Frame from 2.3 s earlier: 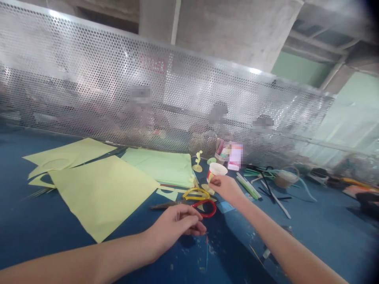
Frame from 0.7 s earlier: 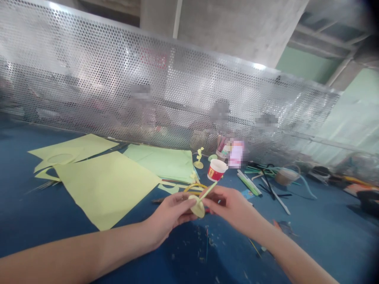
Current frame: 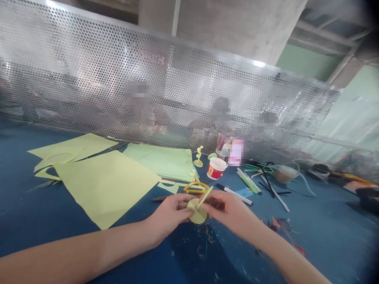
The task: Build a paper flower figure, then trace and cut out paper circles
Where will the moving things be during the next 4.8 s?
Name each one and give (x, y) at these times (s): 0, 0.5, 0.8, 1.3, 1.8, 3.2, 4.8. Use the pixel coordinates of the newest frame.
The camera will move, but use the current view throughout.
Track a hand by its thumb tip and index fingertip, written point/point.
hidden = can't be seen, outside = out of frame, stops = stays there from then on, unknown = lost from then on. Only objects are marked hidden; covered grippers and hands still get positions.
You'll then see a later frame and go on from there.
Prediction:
yellow paper stem with round base: (200, 206) (199, 209) (198, 225) (197, 231) (200, 235) (194, 224) (199, 229)
long yellow paper strip: (174, 183) (174, 183) (174, 183) (174, 183) (174, 183) (153, 177) (234, 254)
left hand: (199, 212)/(203, 200) (198, 205)/(202, 201) (198, 212)/(200, 204) (202, 222)/(202, 219) (206, 232)/(209, 229) (192, 218)/(202, 221) (206, 215)/(210, 215)
right hand: (203, 206)/(200, 206) (203, 207)/(197, 205) (202, 221)/(199, 224) (212, 194)/(210, 197) (206, 186)/(205, 186) (166, 177)/(165, 175) (211, 216)/(209, 218)

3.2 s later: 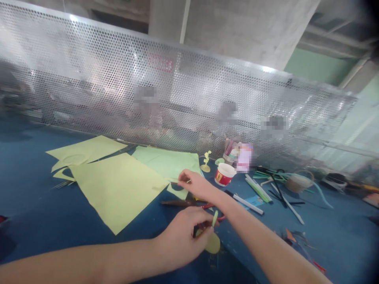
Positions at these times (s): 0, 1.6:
long yellow paper strip: (167, 182) (261, 272)
left hand: (210, 228)/(220, 231) (225, 226)/(227, 225)
right hand: (179, 183)/(178, 181) (229, 226)/(225, 228)

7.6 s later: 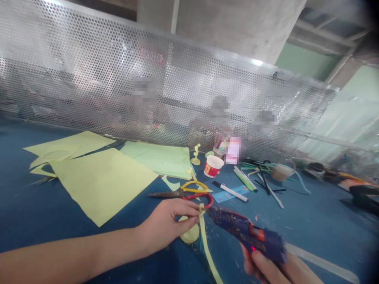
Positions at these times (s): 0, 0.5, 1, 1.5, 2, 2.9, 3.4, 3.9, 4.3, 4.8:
yellow paper stem with round base: (191, 229) (192, 229) (192, 225) (192, 222) (194, 223) (192, 223) (192, 222) (192, 222) (194, 219) (193, 210)
long yellow paper strip: (207, 248) (209, 249) (210, 246) (213, 243) (227, 241) (223, 244) (227, 245) (227, 245) (232, 249) (225, 237)
blue hot glue gun: hidden (279, 215) (266, 225) (272, 232) stops
left hand: (197, 219)/(205, 219) (199, 219)/(204, 216) (198, 214)/(203, 211) (198, 212)/(204, 210) (202, 215)/(203, 213) (200, 215)/(202, 203) (198, 215)/(206, 209) (197, 213)/(205, 203) (198, 217)/(203, 206) (196, 209)/(197, 209)

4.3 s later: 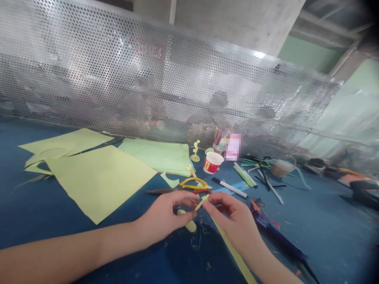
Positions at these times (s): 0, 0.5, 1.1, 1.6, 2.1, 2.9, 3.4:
yellow paper stem with round base: (192, 217) (191, 208) (187, 213) (184, 223) (187, 221) (189, 218) (190, 217)
long yellow paper strip: (231, 248) (224, 236) (209, 236) (163, 220) (194, 191) (198, 198) (198, 198)
left hand: (196, 215)/(202, 204) (193, 207)/(195, 206) (192, 210)/(193, 208) (189, 219)/(192, 207) (192, 220)/(186, 180) (192, 213)/(194, 208) (195, 213)/(196, 210)
right hand: (204, 203)/(205, 206) (219, 214)/(214, 203) (219, 251)/(203, 251) (188, 211)/(183, 218) (188, 198)/(183, 195) (199, 203)/(199, 207) (203, 210)/(200, 201)

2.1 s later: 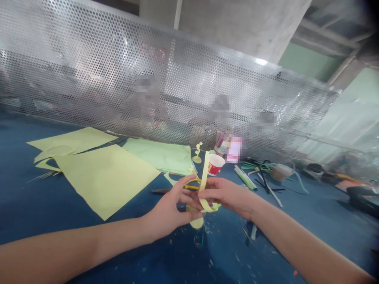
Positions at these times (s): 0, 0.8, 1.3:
long yellow paper strip: (203, 189) (207, 196) (207, 196)
left hand: (203, 216)/(195, 179) (203, 209)/(203, 205) (206, 209)/(205, 207)
right hand: (199, 196)/(193, 193) (209, 201)/(208, 204) (211, 207)/(208, 200)

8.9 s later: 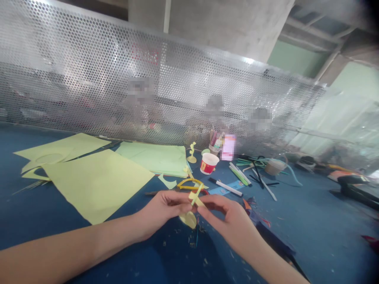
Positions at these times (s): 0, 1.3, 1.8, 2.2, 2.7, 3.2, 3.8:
yellow paper stem with round base: (190, 213) (188, 209) (187, 206) (188, 213) (183, 226) (185, 226) (189, 212)
long yellow paper strip: (198, 201) (196, 199) (210, 213) (198, 227) (170, 214) (181, 209) (189, 197)
left hand: (193, 207)/(199, 200) (189, 205)/(189, 196) (188, 205)/(186, 198) (190, 211)/(188, 205) (187, 222)/(189, 216) (187, 222)/(188, 190) (188, 210)/(187, 192)
right hand: (200, 209)/(196, 203) (198, 205)/(193, 201) (231, 230)/(216, 226) (198, 256)/(193, 263) (182, 218)/(186, 228) (174, 202)/(178, 202) (192, 190)/(190, 196)

